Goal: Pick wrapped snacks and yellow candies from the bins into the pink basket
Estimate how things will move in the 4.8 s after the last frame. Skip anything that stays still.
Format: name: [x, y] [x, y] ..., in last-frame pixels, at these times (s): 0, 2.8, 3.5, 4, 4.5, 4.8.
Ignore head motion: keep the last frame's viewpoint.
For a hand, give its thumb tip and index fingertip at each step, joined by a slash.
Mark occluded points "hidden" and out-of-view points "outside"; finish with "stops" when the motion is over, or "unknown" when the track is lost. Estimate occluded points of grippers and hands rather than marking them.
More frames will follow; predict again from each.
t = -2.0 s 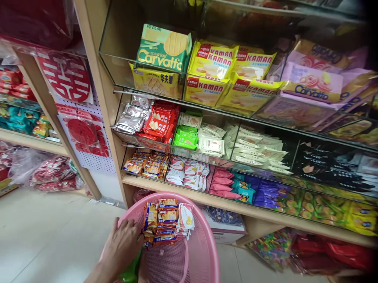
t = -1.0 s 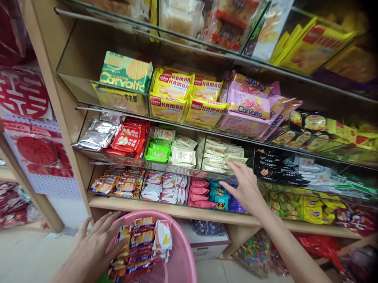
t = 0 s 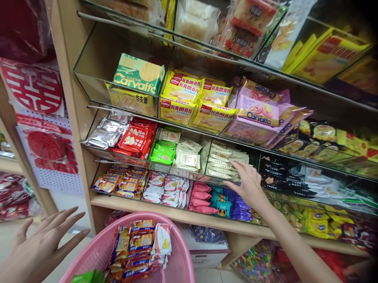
large bunch of cream snack packets: [220, 161] [225, 163] [241, 162] [256, 165] [255, 208] [209, 234]
single cream snack packet: hidden hidden hidden hidden [169, 176] [139, 221]
left hand: [80, 230]/[84, 215] [154, 226]/[158, 209] [221, 166]/[223, 159] [222, 161]/[221, 158] [169, 177]/[165, 178] [138, 222]/[137, 223]
right hand: [226, 179]/[230, 162] [223, 172]/[238, 151] [231, 167]/[259, 155] [247, 169]/[276, 163] [236, 209]/[245, 188] [219, 240]/[216, 222]

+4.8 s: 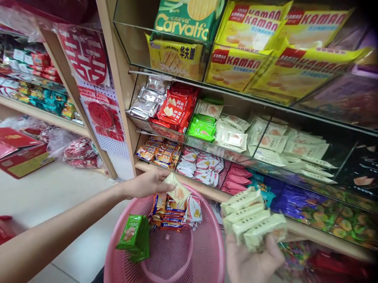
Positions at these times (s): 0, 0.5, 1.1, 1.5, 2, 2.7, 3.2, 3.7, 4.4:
large bunch of cream snack packets: [252, 218] [200, 235] [200, 244] [195, 247] [194, 247] [173, 271] [177, 231] [182, 233] [170, 257]
single cream snack packet: [177, 189] [156, 258] [157, 246] [158, 240] [160, 236] hidden hidden hidden hidden
left hand: [177, 189]/[175, 189] [153, 255]/[165, 242] unknown
right hand: [267, 229]/[261, 208] [211, 239]/[205, 225] [212, 248]/[206, 236] [206, 249]/[200, 237] [204, 248]/[198, 234] [174, 262]/[168, 247] [205, 227]/[189, 217] unknown

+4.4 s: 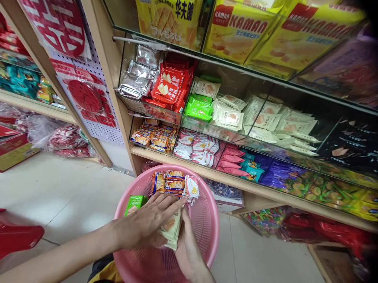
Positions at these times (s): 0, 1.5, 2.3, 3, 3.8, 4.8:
large bunch of cream snack packets: [172, 226] [193, 224] [185, 227] [172, 233] [171, 238] [183, 230]
left hand: [164, 238]/[188, 200] [156, 240]/[175, 208] [153, 230]/[172, 216] [165, 240]/[183, 198] [165, 246]/[188, 208] [161, 232]/[172, 205]
right hand: [183, 210]/[171, 205] [202, 213]/[192, 210] [194, 215]/[186, 211] [186, 216]/[173, 210] [187, 216]/[175, 207] [190, 221]/[189, 215]

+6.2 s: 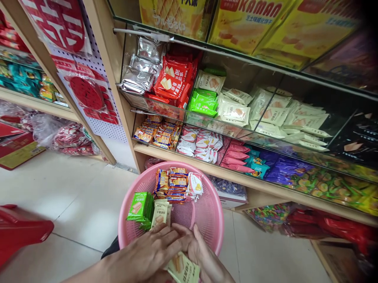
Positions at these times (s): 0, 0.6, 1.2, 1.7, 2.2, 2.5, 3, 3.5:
large bunch of cream snack packets: [182, 268] [176, 232] [165, 236] [165, 220] [160, 214] [160, 216] [164, 215] [168, 215]
left hand: [173, 280]/[194, 239] [165, 250]/[184, 215] [161, 244]/[179, 211] [158, 229]/[172, 198] [160, 235]/[157, 205] [164, 237]/[159, 213] [170, 235]/[166, 211] [170, 222]/[163, 213]
right hand: [198, 223]/[173, 223] [180, 224]/[188, 205] [174, 226]/[183, 205] [171, 212]/[176, 202] unknown

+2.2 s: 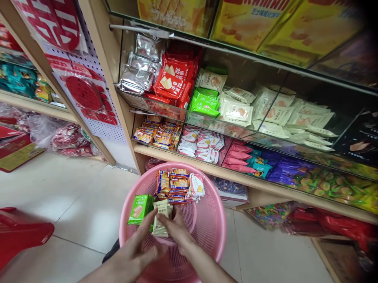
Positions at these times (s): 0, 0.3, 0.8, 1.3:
large bunch of cream snack packets: [161, 218] [162, 219] [166, 218] [170, 218]
left hand: [162, 241]/[158, 208] [167, 242]/[160, 216] [172, 239]/[167, 214] [172, 225]/[164, 216]

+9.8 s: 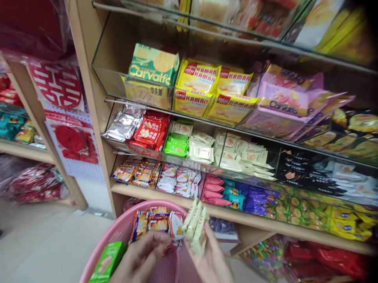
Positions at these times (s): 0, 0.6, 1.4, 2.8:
small bunch of cream snack packets: [196, 226] [165, 264] outside [138, 271]
left hand: [163, 245]/[167, 238] [153, 258]/[154, 243] outside/[147, 276] outside/[126, 272]
right hand: [207, 222]/[201, 215] [177, 258]/[171, 250] [162, 277]/[159, 265] [142, 262]/[144, 254]

